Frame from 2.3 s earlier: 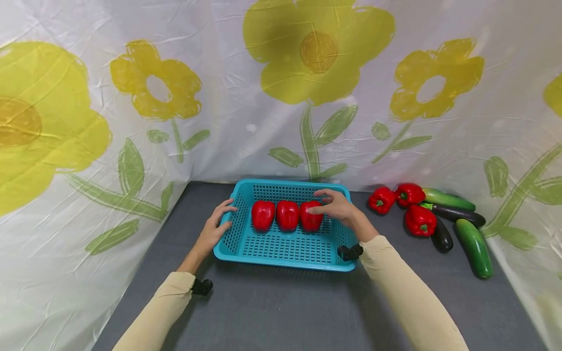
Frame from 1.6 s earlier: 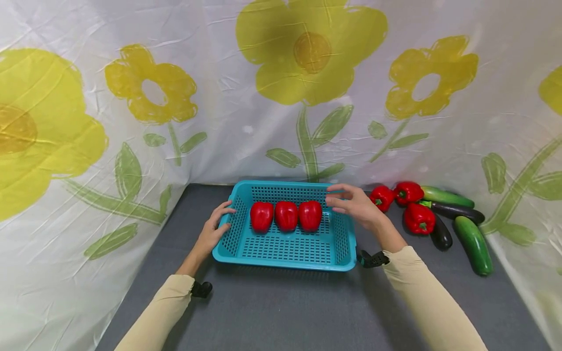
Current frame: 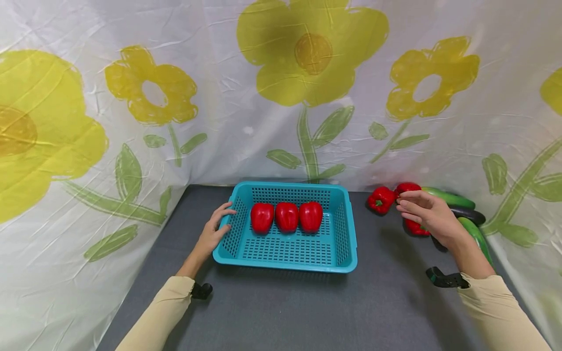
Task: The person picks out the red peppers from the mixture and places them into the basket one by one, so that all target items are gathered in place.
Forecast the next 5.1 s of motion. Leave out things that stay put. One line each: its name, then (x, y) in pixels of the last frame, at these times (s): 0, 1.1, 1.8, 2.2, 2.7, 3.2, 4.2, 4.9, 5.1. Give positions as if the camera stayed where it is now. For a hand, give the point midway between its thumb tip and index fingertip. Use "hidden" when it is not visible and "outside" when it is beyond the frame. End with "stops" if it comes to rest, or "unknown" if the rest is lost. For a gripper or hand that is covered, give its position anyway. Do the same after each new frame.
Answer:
red bell pepper: (416, 223) (416, 223) (416, 223) (418, 219) (417, 219) (419, 218) (420, 208) (407, 203) (404, 201)
right hand: (392, 201) (433, 217) (416, 211) (410, 210) (410, 212) (411, 211) (415, 203) (403, 198) (401, 196)

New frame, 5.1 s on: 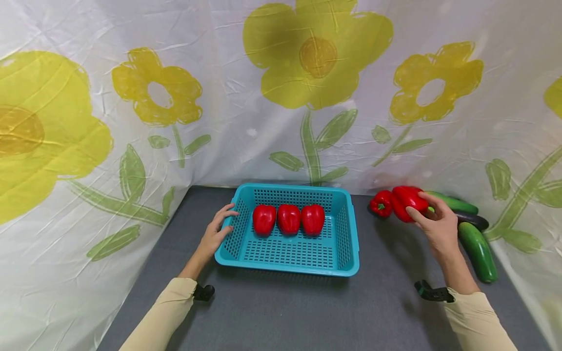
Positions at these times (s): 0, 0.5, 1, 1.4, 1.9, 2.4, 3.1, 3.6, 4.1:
red bell pepper: (407, 204) (396, 202) (370, 198) (353, 199) (336, 205) (321, 209) (307, 211) (292, 214) (282, 215)
right hand: (403, 200) (390, 196) (371, 191) (350, 192) (332, 195) (314, 198) (300, 203) (286, 204) (276, 204)

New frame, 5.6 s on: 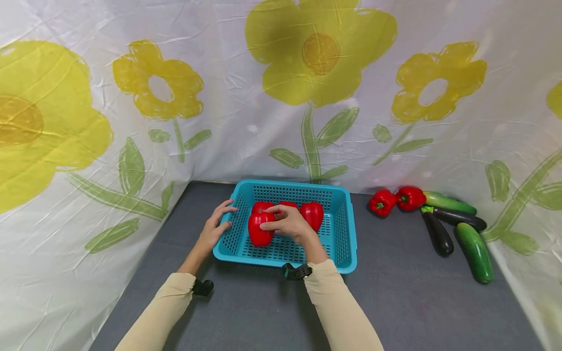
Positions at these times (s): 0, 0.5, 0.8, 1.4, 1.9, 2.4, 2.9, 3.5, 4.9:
red bell pepper: (261, 229) (261, 231) (262, 233) (258, 240) stops
right hand: (258, 217) (258, 218) (258, 221) (256, 228) (261, 222) (268, 214) (284, 206) (296, 212) (344, 222)

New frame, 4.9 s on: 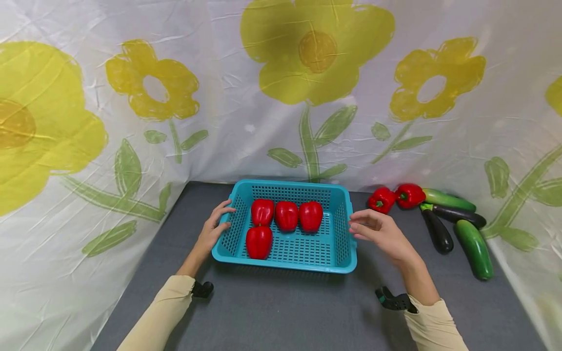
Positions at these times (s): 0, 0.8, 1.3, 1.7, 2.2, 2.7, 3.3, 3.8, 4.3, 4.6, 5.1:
right hand: (344, 222) (368, 227) (380, 213) (385, 203) (382, 200) (376, 197) stops

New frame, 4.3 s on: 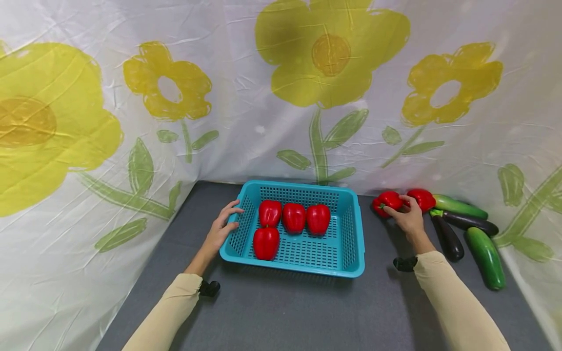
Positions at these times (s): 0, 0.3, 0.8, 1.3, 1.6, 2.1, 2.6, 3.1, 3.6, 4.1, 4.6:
red bell pepper: (387, 204) (386, 206) (385, 207) (389, 206) (391, 207) (391, 202) (391, 199) (390, 203) (387, 211) (385, 215) (362, 218)
right hand: (384, 202) (383, 203) (383, 202) (385, 199) (387, 199) (385, 202) (385, 199) (386, 205) (384, 211) (388, 210) (363, 213)

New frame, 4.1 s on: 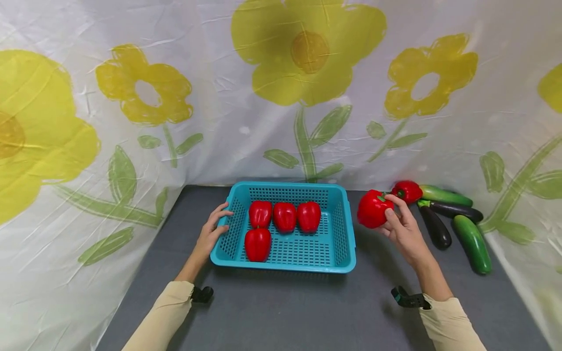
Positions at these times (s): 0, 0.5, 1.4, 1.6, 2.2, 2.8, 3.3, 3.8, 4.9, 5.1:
red bell pepper: (374, 210) (351, 213) (325, 213) (321, 215) (307, 216) (296, 224) (288, 229) (295, 248) stops
right hand: (376, 204) (353, 209) (320, 208) (316, 207) (303, 208) (290, 215) (285, 221) (287, 221) (290, 236) (290, 238)

